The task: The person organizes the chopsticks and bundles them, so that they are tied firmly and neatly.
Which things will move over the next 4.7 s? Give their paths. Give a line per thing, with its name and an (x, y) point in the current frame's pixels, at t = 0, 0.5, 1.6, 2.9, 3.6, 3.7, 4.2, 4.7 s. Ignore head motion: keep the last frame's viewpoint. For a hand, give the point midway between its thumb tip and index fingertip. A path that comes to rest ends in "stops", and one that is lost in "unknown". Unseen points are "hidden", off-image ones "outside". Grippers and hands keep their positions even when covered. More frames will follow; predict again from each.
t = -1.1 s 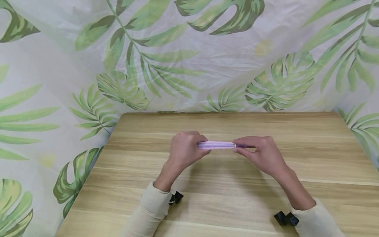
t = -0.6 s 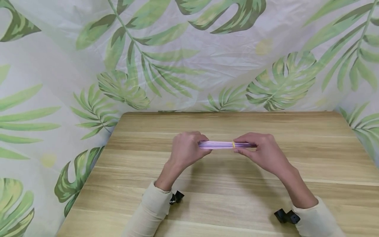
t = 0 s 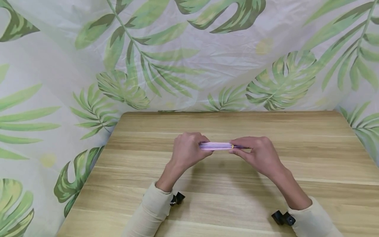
bundle of purple chopsticks with yellow rubber band: (225, 146) (227, 147) (226, 150) (230, 148) (229, 151) (229, 151) (228, 154) (228, 157)
left hand: (203, 147) (206, 148) (206, 149) (203, 148) (200, 150) (200, 151) (199, 153) (201, 156)
right hand: (223, 147) (225, 149) (218, 150) (242, 150) (242, 154) (242, 154) (240, 155) (240, 158)

